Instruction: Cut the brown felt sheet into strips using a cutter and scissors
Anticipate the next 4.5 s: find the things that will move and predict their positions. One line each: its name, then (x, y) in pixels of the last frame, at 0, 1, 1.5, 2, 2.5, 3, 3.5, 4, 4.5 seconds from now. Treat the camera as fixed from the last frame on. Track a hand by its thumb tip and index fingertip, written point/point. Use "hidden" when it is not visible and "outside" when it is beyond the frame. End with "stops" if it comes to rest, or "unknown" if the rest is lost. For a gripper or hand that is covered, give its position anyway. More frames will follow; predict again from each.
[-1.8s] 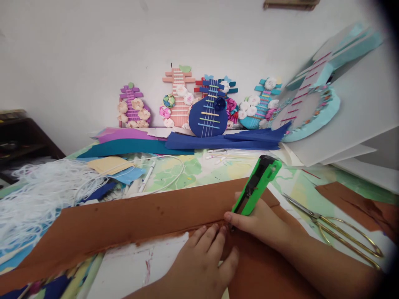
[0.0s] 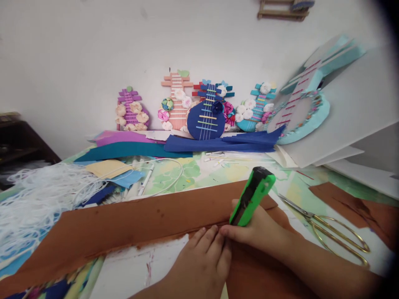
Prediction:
green and black utility knife: (252, 198) (276, 208) (273, 215) (272, 220) (276, 206) (272, 218) (273, 211) (269, 211) (269, 202)
left hand: (228, 268)/(231, 241) (229, 268)/(231, 242) (229, 266)/(229, 242) (230, 267)/(231, 242) (228, 268)/(230, 240) (224, 273)/(230, 243) (223, 277)/(230, 243) stops
right hand: (223, 231)/(233, 228) (230, 229)/(246, 230) (228, 236)/(240, 232) (226, 236)/(240, 234) (230, 230)/(246, 230) (227, 239)/(242, 236) (229, 238)/(245, 230) (229, 233)/(244, 234) (229, 227)/(245, 229)

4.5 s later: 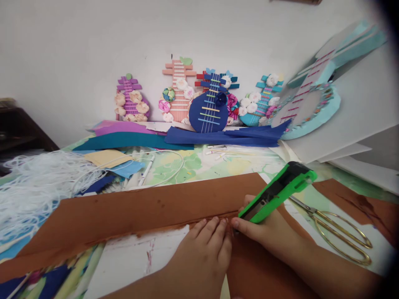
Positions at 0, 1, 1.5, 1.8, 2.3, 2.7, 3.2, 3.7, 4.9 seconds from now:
green and black utility knife: (274, 194) (269, 202) (278, 196) (272, 200) (273, 199) (275, 214) (270, 207) (275, 207) (272, 211)
left hand: (224, 268)/(231, 232) outside/(232, 234) (245, 294)/(231, 232) (240, 290)/(231, 234) (225, 265)/(230, 235) (224, 265)/(230, 239) (223, 255)/(231, 247) (227, 265)/(233, 247) (226, 257)/(229, 250)
right hand: (231, 218)/(248, 221) (227, 233)/(245, 226) (233, 227)/(250, 225) (231, 232)/(249, 228) (232, 234)/(249, 228) (229, 235)/(244, 235) (227, 242)/(246, 234) (228, 236)/(247, 228) (230, 244)/(245, 240)

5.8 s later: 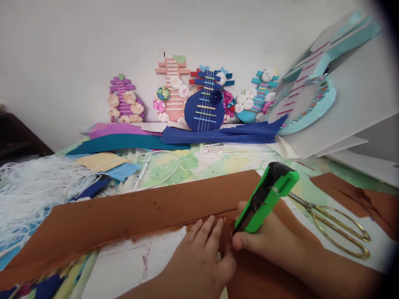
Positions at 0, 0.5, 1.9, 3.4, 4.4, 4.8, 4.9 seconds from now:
green and black utility knife: (264, 199) hidden (270, 216) (268, 199) (299, 237) (300, 231) (325, 258)
left hand: (221, 257)/(227, 248) (227, 257)/(231, 240) (224, 259)/(225, 252) (238, 296)/(232, 244) (222, 262)/(230, 245) (223, 258)/(231, 243) (226, 263)/(231, 243)

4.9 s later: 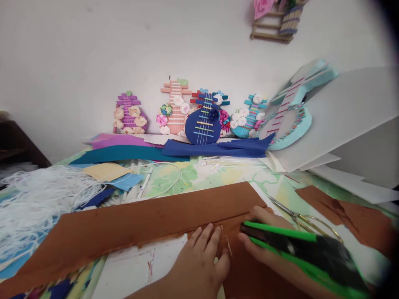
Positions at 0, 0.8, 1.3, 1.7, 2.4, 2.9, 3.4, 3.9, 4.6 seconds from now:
green and black utility knife: (298, 252) (311, 279) (292, 288) (295, 284) (282, 284) (287, 281) (288, 283) (291, 280) (294, 281)
left hand: (223, 268)/(228, 249) outside/(225, 241) (238, 298)/(226, 241) outside/(227, 242) (224, 274)/(227, 242) (241, 298)/(227, 240) outside/(226, 240) outside/(227, 241) (222, 272)/(226, 240)
right hand: (244, 236)/(254, 242) (250, 256)/(254, 263) (244, 264)/(248, 270) (247, 261)/(251, 264) (244, 265)/(250, 274) (243, 263)/(250, 268) (242, 264)/(249, 269) (242, 260)/(246, 264) (247, 262)/(255, 269)

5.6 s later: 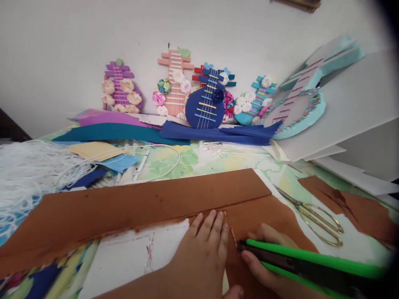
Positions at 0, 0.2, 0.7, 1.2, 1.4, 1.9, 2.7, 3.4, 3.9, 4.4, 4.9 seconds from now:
green and black utility knife: (304, 265) (306, 263) (306, 263) (304, 271) (309, 263) (307, 255) (308, 250) (307, 251) (307, 257) (307, 255) (307, 252)
right hand: (245, 247)/(253, 253) (250, 246)/(262, 255) (253, 247)/(262, 254) (249, 251)/(259, 259) (254, 249)/(265, 256) (253, 248)/(263, 255) (255, 246)/(262, 252) (252, 245)/(262, 253) (250, 251)/(256, 256) unknown

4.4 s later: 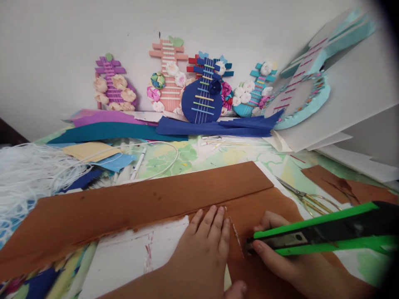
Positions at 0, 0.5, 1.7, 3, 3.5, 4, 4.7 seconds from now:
green and black utility knife: (312, 249) (312, 246) (315, 243) hidden hidden hidden (300, 270)

